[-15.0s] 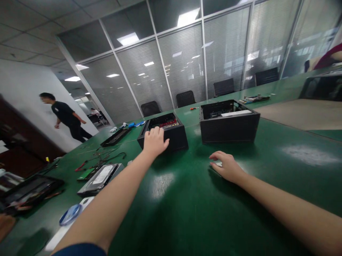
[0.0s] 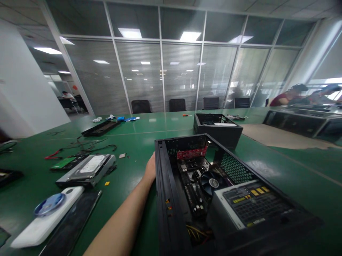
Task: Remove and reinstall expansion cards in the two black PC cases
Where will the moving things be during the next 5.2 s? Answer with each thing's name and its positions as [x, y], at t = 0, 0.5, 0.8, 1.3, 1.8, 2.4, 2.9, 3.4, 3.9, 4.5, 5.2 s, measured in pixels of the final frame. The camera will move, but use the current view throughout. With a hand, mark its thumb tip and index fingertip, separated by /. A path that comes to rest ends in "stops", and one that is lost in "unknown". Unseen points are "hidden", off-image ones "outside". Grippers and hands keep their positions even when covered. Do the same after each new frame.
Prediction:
black PC case with red card: hidden [200, 188] [176, 159] [162, 134] stops
black PC case with blue fan: [217, 130] [217, 130] [217, 130] [217, 130] [215, 131] [216, 133] [218, 145] [235, 169] [243, 186] [246, 192] [242, 194]

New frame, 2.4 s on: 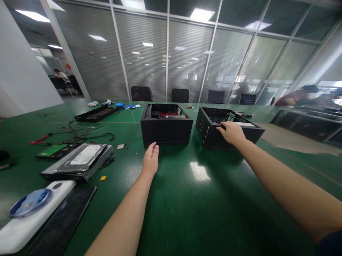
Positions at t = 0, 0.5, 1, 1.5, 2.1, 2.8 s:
black PC case with blue fan: [228, 129] [235, 143] [268, 177] [286, 203] [307, 220] [279, 210]
left hand: [157, 146]/[157, 143] [157, 146]/[158, 143] [158, 146]/[158, 142] [157, 145]/[158, 143] [158, 145]/[158, 143] [168, 152]/[165, 146]
right hand: [217, 127]/[220, 125] [230, 149]/[230, 142] [252, 199]/[248, 185] outside/[264, 234] outside [204, 164]/[222, 181]

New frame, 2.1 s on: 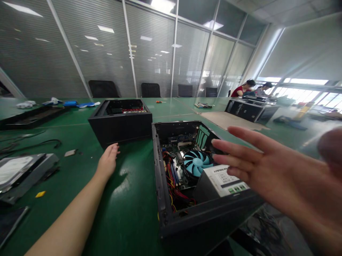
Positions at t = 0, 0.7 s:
left hand: [115, 147]/[118, 144] [127, 152]/[126, 146]
right hand: [236, 185]/[220, 140] [146, 157]/[165, 168]

